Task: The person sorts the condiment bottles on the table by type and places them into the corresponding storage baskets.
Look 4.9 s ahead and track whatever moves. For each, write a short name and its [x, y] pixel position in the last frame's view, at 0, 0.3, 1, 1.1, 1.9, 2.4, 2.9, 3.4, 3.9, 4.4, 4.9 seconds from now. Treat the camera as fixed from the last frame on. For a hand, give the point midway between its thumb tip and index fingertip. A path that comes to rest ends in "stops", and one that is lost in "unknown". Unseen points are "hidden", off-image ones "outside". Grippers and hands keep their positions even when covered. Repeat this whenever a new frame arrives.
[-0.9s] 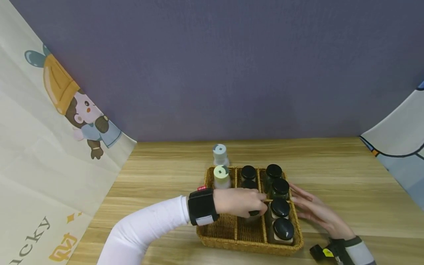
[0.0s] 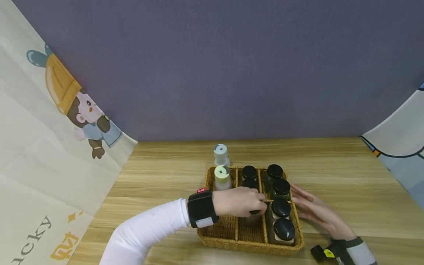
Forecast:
left hand: [259, 218] [260, 216] [259, 210] [260, 206] [239, 165] [230, 157] [228, 155] [227, 155] [228, 155] [229, 156] [230, 158]

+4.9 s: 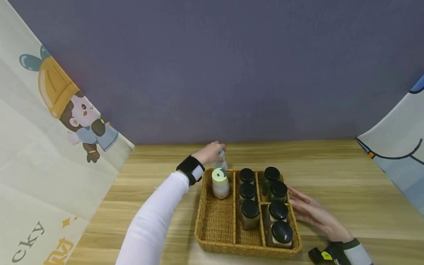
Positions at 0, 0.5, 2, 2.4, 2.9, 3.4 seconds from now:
left hand: [227, 157] [226, 161] [226, 151] stops

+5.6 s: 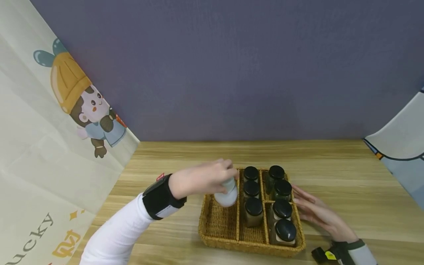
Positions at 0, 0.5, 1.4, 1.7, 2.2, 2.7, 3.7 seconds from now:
white shaker bottle with light blue cap: [227, 192] [225, 195] [223, 199] [223, 200] [223, 201] [224, 203] hidden
left hand: [233, 189] [231, 192] [230, 197] [230, 197] stops

